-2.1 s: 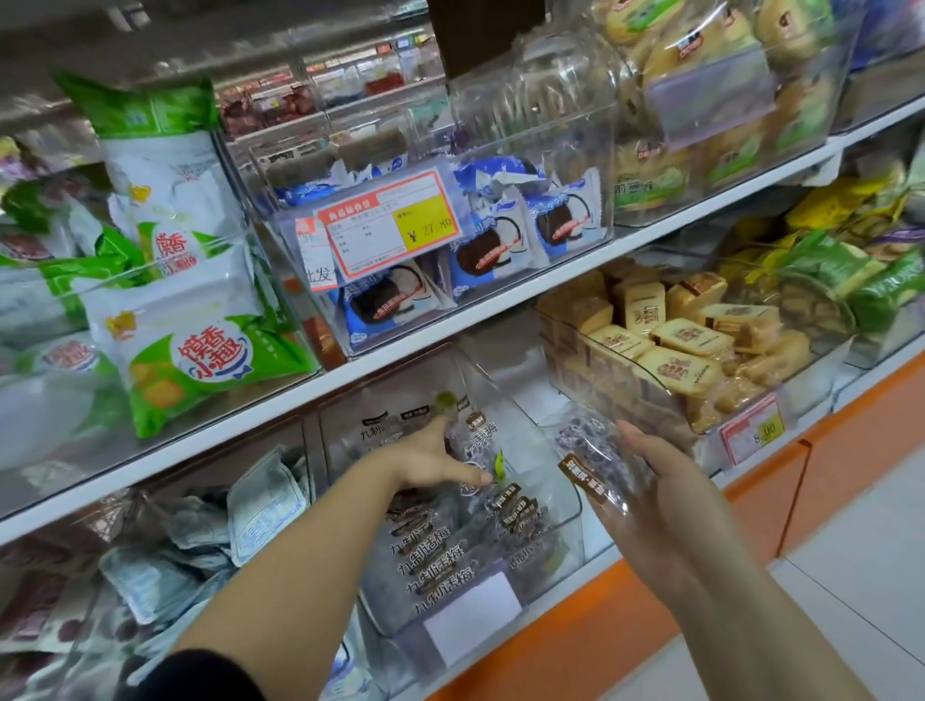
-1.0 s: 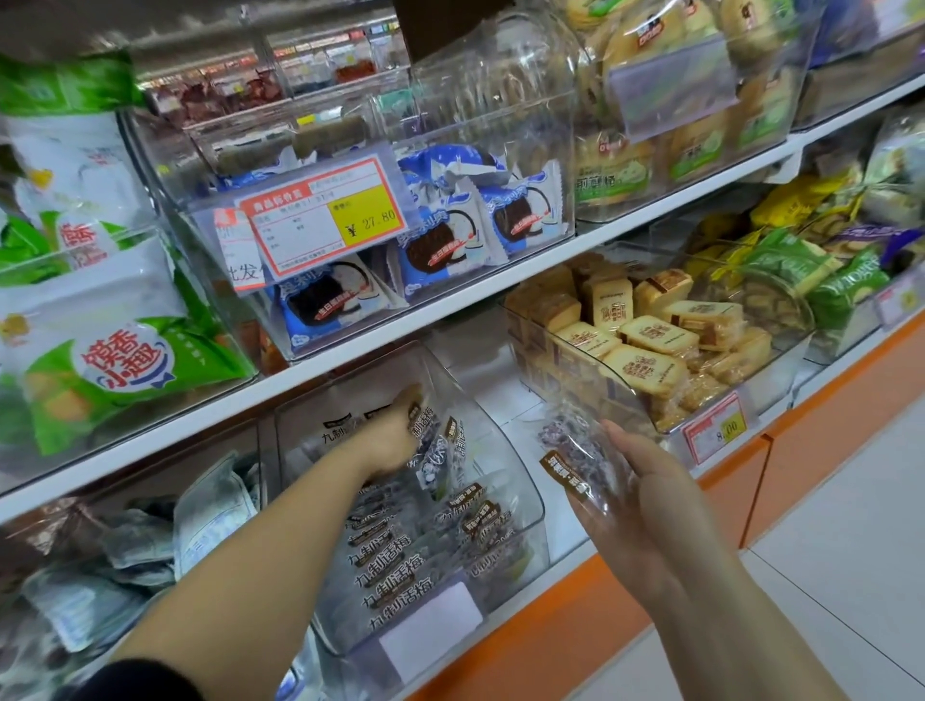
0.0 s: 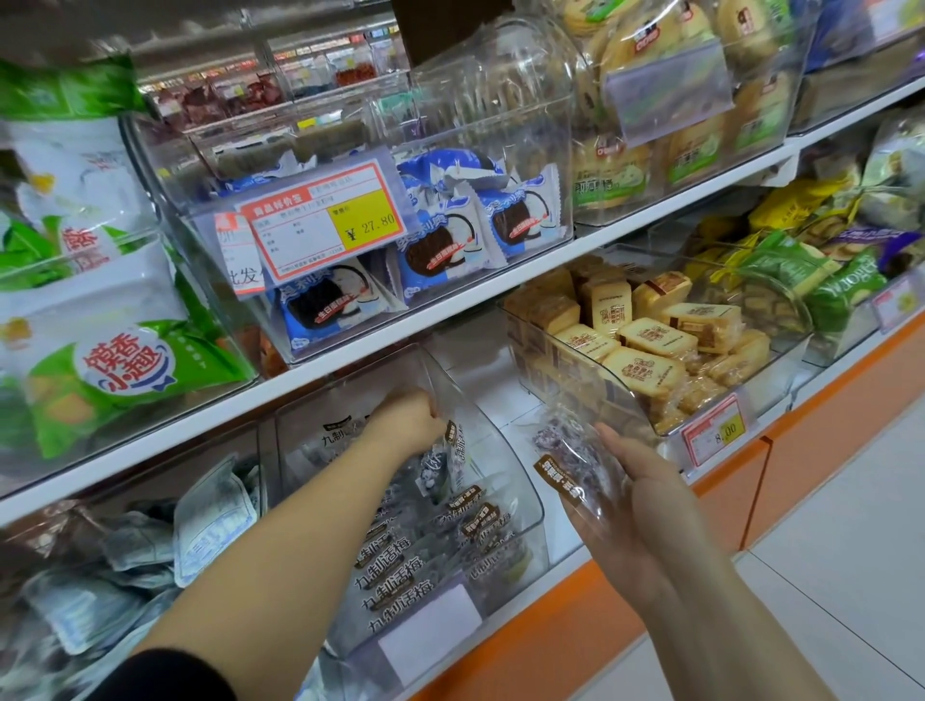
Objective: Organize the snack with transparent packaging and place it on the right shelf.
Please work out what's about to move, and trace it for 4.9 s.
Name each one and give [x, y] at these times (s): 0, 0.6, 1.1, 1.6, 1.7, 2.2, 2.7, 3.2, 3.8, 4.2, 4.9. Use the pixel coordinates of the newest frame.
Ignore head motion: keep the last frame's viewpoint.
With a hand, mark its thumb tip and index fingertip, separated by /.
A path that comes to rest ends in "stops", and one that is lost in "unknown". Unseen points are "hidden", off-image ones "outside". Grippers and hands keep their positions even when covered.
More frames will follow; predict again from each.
clear plum snack packet: [432, 463] [424, 432] [442, 465] [437, 466] [441, 472] [439, 480] [432, 477] [436, 472] [437, 478] hidden hidden
clear plum snack packet: [572, 463] [576, 461] [571, 462] [574, 458] [572, 460] [562, 463] [560, 462] [561, 465] [558, 466] [556, 466] [484, 443]
left hand: [439, 417]/[429, 425] [396, 393]/[401, 413] [470, 428]/[443, 420] [453, 467]/[439, 414] [446, 477]/[448, 425] [468, 481]/[460, 446] [432, 469]/[429, 455] [434, 452]/[435, 438] [460, 445]/[449, 407] [469, 492]/[461, 458] [471, 487]/[484, 403]
right hand: [588, 431]/[579, 415] [591, 431]/[587, 414] [584, 431]/[579, 417] [591, 429]/[583, 413] [586, 429]/[576, 411] [575, 433]/[559, 420] [577, 431]/[562, 418] [573, 435]/[559, 419] [575, 434]/[562, 419] [574, 432]/[558, 419] [479, 465]/[495, 419]

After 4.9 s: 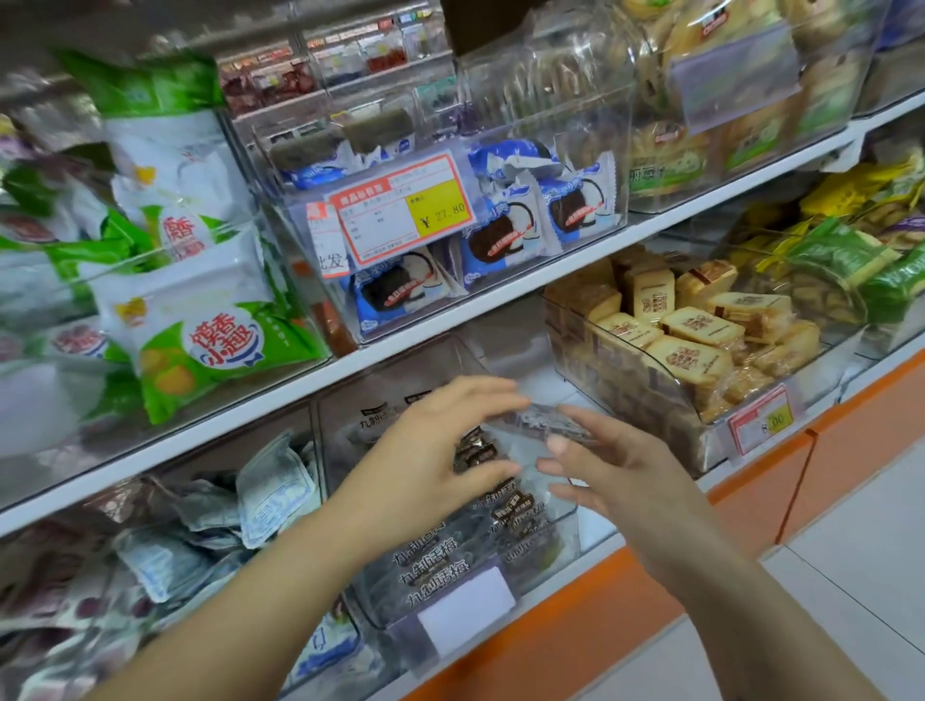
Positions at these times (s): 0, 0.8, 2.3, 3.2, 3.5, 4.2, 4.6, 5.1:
clear plum snack packet: [538, 423] [453, 407] hidden hidden hidden hidden hidden hidden
clear plum snack packet: hidden hidden [485, 462] [524, 428] [534, 420] [558, 407] [559, 408] [550, 410]
clear plum snack packet: hidden hidden hidden [400, 444] [382, 436] [439, 414] [396, 433] [402, 438]
left hand: [525, 464]/[539, 385] [444, 402]/[439, 380] [427, 435]/[439, 435] [397, 477]/[398, 434] [361, 411]/[353, 414] [437, 400]/[436, 398] [401, 375]/[402, 381] [395, 392]/[399, 400]
right hand: [535, 444]/[545, 402] [544, 435]/[533, 423] [531, 400]/[521, 396] [551, 411]/[557, 415] [557, 406]/[560, 404] [581, 398]/[592, 392] [579, 401]/[596, 394] [570, 401]/[580, 395]

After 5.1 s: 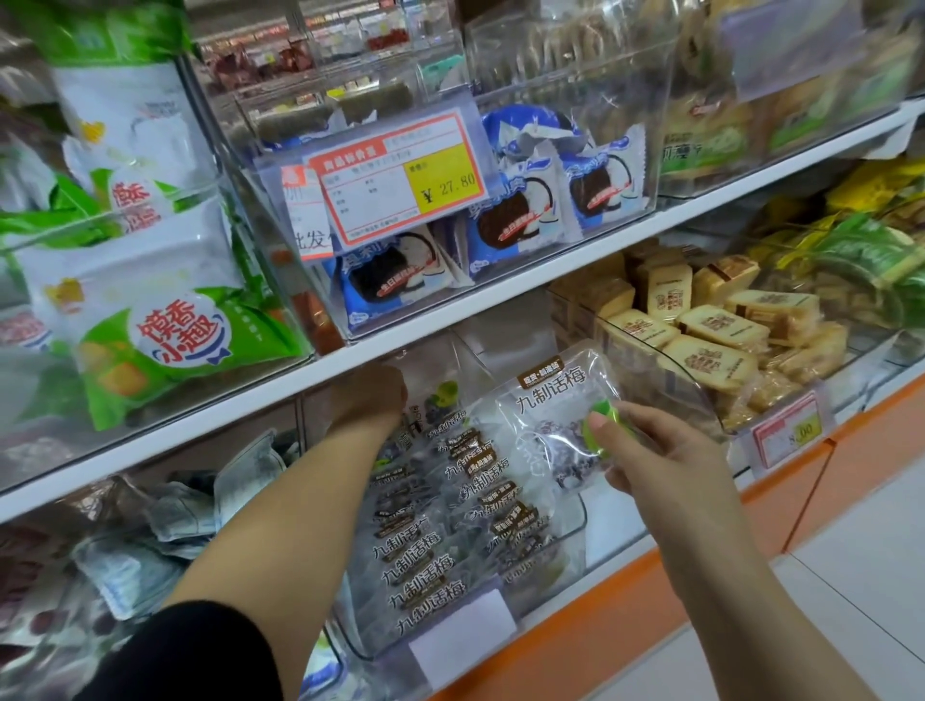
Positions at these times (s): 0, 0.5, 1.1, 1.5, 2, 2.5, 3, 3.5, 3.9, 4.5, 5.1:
clear plum snack packet: [564, 418] [558, 417] [570, 417] [563, 418] [528, 426] [520, 425] [524, 423] [482, 436] [393, 436] [410, 410] [436, 416]
clear plum snack packet: [396, 438] [430, 413] [438, 421] [428, 424] [383, 437] [382, 440] [378, 423] [372, 433] stops
left hand: [390, 389]/[394, 398] [453, 385]/[451, 386] [449, 415]/[450, 392] [454, 397]/[450, 391] [397, 409]/[399, 400] [395, 418]/[395, 398] [337, 390]/[331, 385] [342, 449]/[344, 426] [320, 556]/[325, 522] [314, 508]/[318, 478] [313, 508]/[318, 481]
right hand: [586, 409]/[598, 402] [580, 409]/[595, 401] [594, 410]/[612, 408] [586, 410]/[598, 405] [551, 417]/[561, 412] [545, 415]/[556, 409] [547, 414]/[557, 406] [491, 448]/[504, 440] [398, 439]/[405, 425] [407, 389]/[395, 361] [454, 404]/[456, 405]

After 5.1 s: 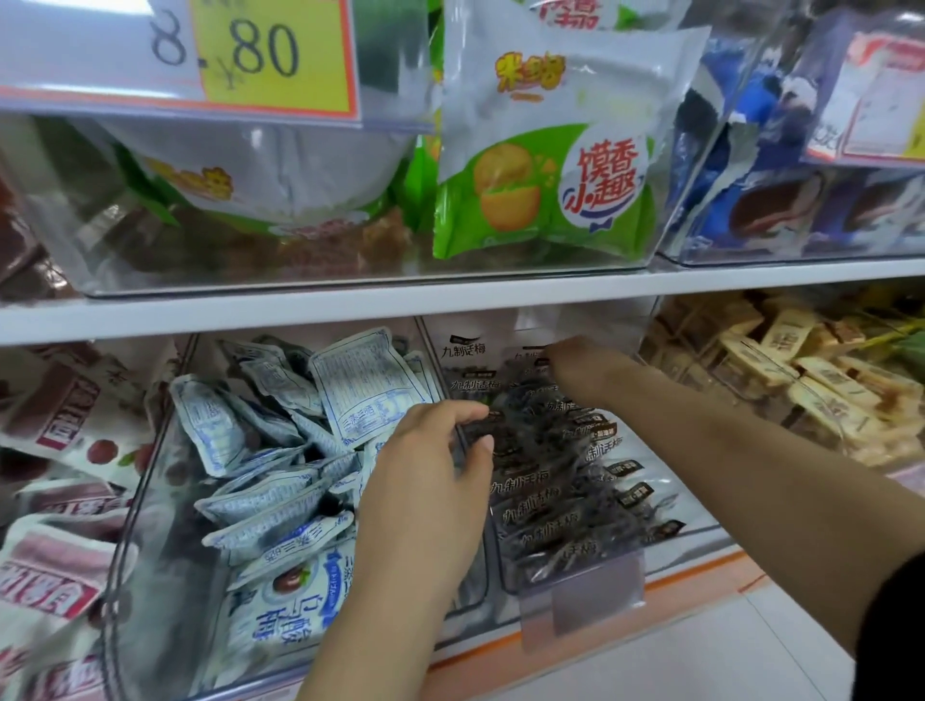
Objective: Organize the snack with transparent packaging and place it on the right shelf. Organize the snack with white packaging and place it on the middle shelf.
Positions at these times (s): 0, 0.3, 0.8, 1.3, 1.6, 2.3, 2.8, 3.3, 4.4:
clear plum snack packet: [529, 373] [543, 359] stops
left hand: [488, 425]/[497, 399] [480, 430]/[495, 402] [481, 435]/[502, 405] [547, 463]/[557, 441] [597, 547]/[587, 481] [493, 476]/[537, 422] [493, 477]/[540, 417] [537, 495]/[510, 378] outside/[239, 646]
right hand: [562, 367]/[554, 369] [520, 436]/[511, 429] [489, 408]/[475, 387] [662, 541]/[629, 513] [645, 491]/[616, 482] [666, 512]/[643, 504] [658, 447]/[642, 456] [565, 464]/[552, 400] [314, 569]/[291, 524]

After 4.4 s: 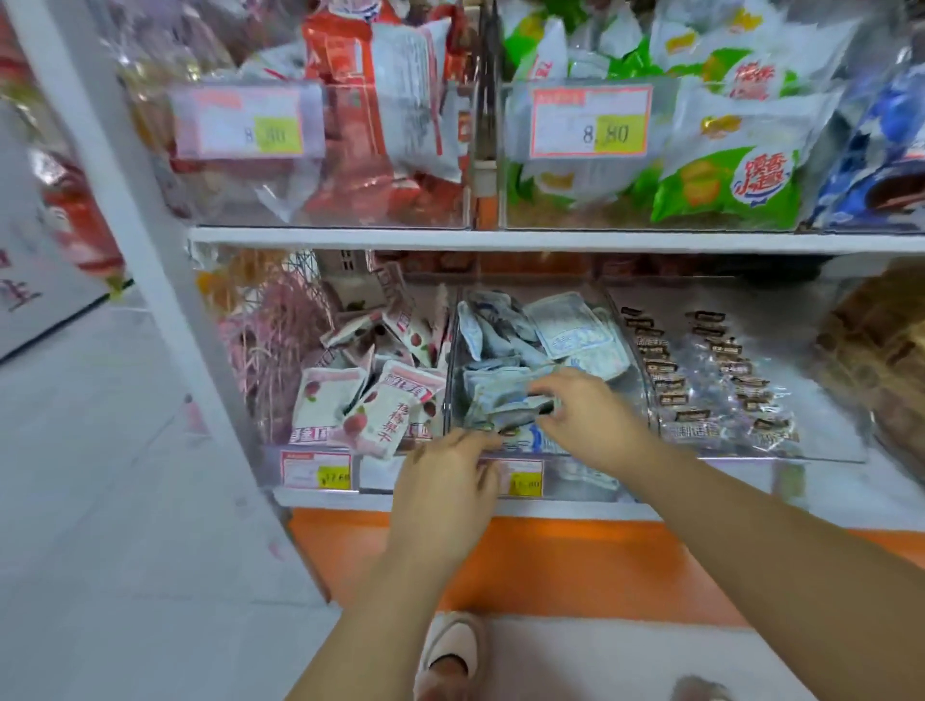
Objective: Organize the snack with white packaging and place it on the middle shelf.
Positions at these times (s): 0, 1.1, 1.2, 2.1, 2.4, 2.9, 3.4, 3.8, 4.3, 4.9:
bunch of white and blue plum packets: [506, 400] [544, 385] [552, 376] [440, 349] [437, 353] [430, 370] [408, 356] [382, 345] [385, 337] [375, 343]
white and blue plum packet: hidden hidden [580, 436] [580, 435] [587, 437] [543, 349] [439, 350] [410, 338] [411, 333] [402, 338]
white and blue plum packet: [567, 324] [567, 324] [567, 324] [567, 324] [567, 324] [567, 324] [567, 324] [540, 315] [515, 289] [463, 275]
left hand: [497, 454]/[502, 429] [527, 377]/[533, 363] [482, 358]/[487, 342] [445, 343]/[443, 344] [439, 340]/[437, 340] [425, 344]/[434, 346] [445, 346]/[434, 329] [419, 327]/[391, 342] [415, 325]/[389, 333] [406, 330]/[396, 325]
right hand: [537, 409]/[522, 387] [557, 406]/[569, 380] [571, 384]/[590, 354] [561, 409]/[534, 411] [567, 410]/[568, 412] [570, 354]/[574, 364] [530, 365]/[525, 356] [598, 357]/[539, 325] [583, 335]/[517, 310] [515, 424]/[514, 407]

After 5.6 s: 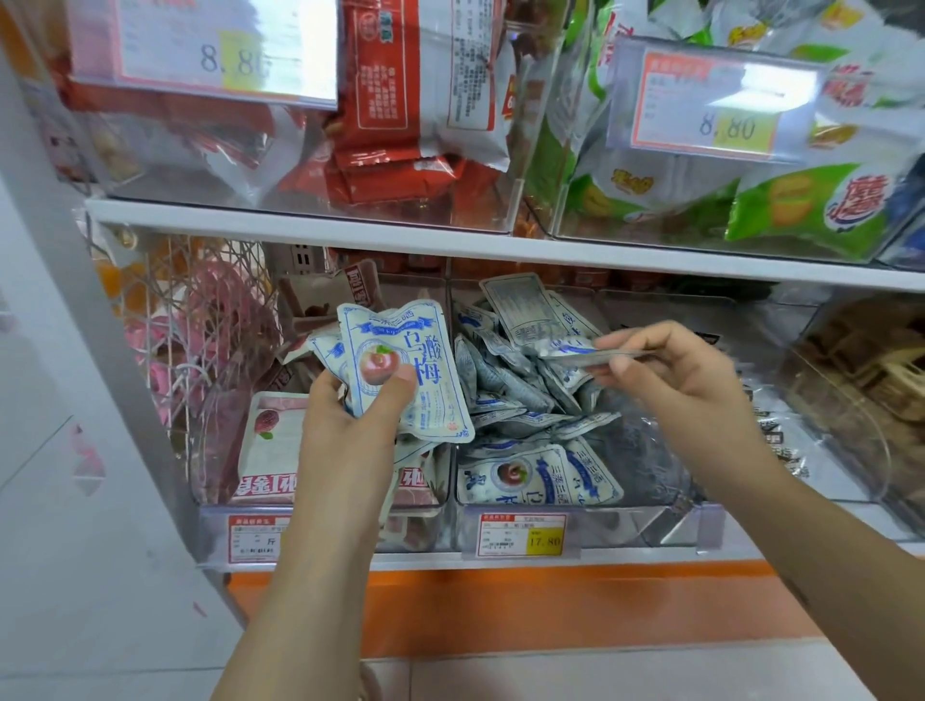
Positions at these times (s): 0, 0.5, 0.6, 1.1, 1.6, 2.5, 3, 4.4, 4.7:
bunch of white and blue plum packets: [367, 376] [367, 366] [364, 365] [374, 375] [392, 372] [388, 372] [378, 370] stops
white and blue plum packet: [405, 370] [405, 358] [403, 357] [413, 371] [427, 368] [425, 366] stops
white and blue plum packet: [581, 351] [490, 312] [492, 318] stops
white and blue plum packet: [513, 477] [513, 477] [513, 477] [508, 478] [503, 471] [516, 477] [538, 481] [513, 434] [506, 463]
left hand: [410, 360]/[391, 355] [407, 346]/[381, 359] [403, 342]/[379, 355] [417, 359]/[398, 349] [436, 359]/[415, 347] [429, 358]/[410, 353] [419, 358]/[402, 349] [420, 359]/[400, 363] [424, 358]/[401, 360]
right hand: [608, 362]/[612, 361] [515, 333]/[501, 316] [513, 340]/[495, 316] [550, 479]/[549, 482] [517, 460]/[521, 428] [516, 460]/[504, 467] [557, 466]/[543, 459] [553, 421]/[534, 424] [529, 431]/[515, 435]

